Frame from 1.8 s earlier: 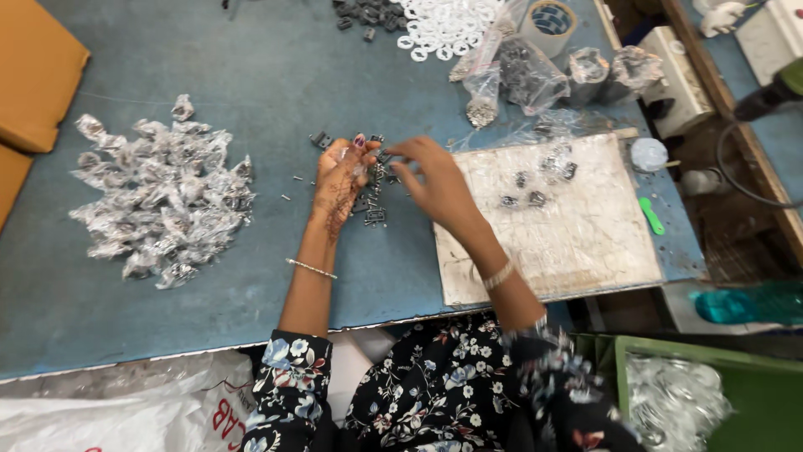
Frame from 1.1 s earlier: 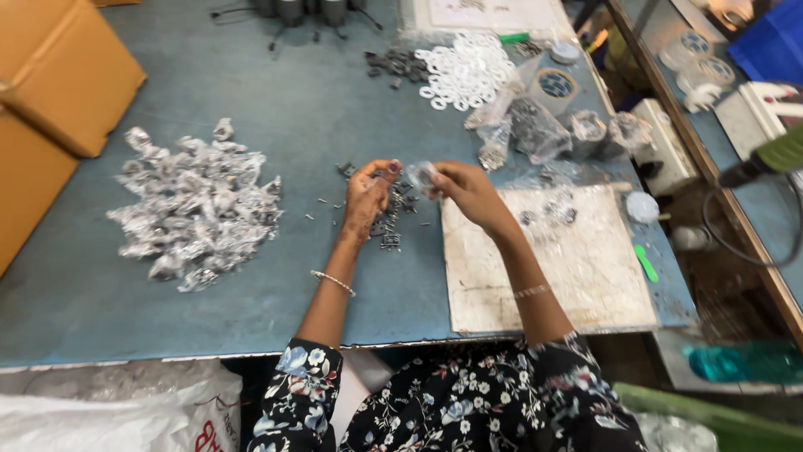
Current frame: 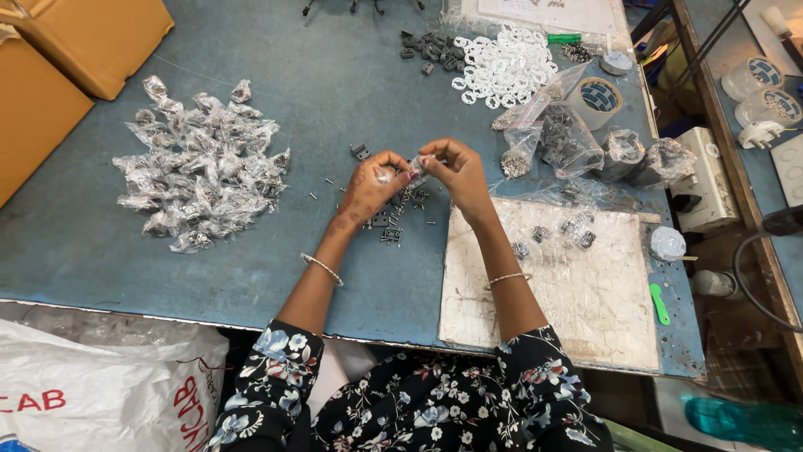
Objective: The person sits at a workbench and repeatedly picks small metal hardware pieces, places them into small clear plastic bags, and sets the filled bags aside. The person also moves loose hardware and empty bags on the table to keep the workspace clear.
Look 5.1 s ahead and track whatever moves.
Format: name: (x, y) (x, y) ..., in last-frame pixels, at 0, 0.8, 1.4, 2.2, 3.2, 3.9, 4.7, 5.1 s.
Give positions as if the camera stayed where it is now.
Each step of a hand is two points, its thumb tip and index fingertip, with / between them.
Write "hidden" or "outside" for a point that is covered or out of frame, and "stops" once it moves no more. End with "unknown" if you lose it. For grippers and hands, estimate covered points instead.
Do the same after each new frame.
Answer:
small clear plastic bag of hardware: (417, 169) (412, 171) (408, 175) (399, 180) (396, 172) (400, 176) (392, 171) hidden
crumpled empty clear plastic bags: (383, 175) (380, 171) (379, 173) (359, 161) (356, 158) (372, 158) (363, 152) (366, 146)
left hand: (412, 175)/(407, 173) (409, 173)/(404, 168) (406, 169)/(407, 170) (379, 163)/(379, 164) (375, 150)/(384, 165) (392, 166)/(392, 164) (381, 150)/(379, 147) (377, 138)/(380, 168)
right hand: (423, 161)/(421, 153) (420, 167)/(420, 163) (415, 170)/(416, 166) (423, 162)/(425, 164) (418, 167)/(417, 176) (419, 168)/(417, 165) (412, 171)/(412, 163) (385, 191)/(384, 177)

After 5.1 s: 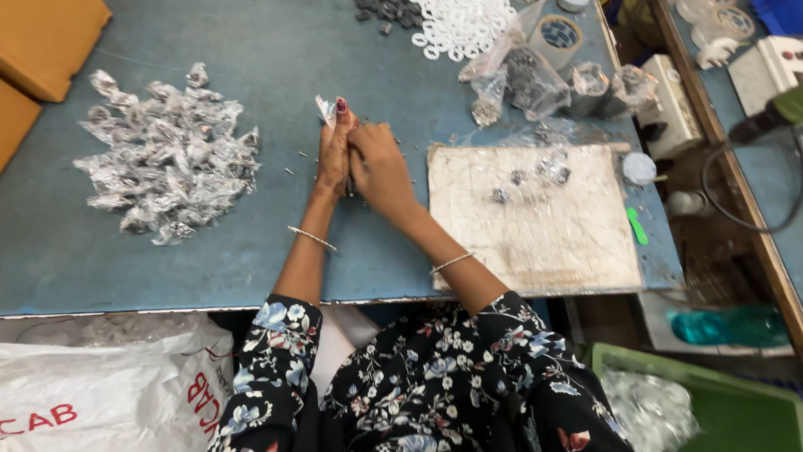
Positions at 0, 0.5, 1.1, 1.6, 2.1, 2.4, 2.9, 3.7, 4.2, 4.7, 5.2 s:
small clear packet of screws: (499, 195) (499, 195) (499, 195) (499, 195) (499, 195) (499, 195) (480, 208) (405, 209) (399, 205) (392, 207) (387, 209)
crumpled empty clear plastic bags: (327, 113) (399, 241) (386, 225) (375, 214) (388, 225) (387, 225) (359, 210) (362, 216) (358, 213) stops
left hand: (337, 103)/(345, 135) (414, 213)/(424, 215) (370, 189)/(388, 207) (361, 184)/(372, 204) (390, 189)/(388, 213) (386, 193)/(392, 202) (375, 193)/(387, 197) (394, 209)/(391, 204) (386, 203)/(389, 201) (386, 204)/(388, 203) (382, 204)/(382, 203)
right hand: (354, 154)/(351, 139) (400, 214)/(387, 197) (373, 243)/(369, 210) (376, 249)/(360, 231) (385, 255)/(381, 245) (388, 257)/(381, 248) (462, 215)/(465, 206) (407, 206)/(407, 204) (406, 196)/(405, 201) (396, 209)/(394, 195) (383, 200)/(383, 197)

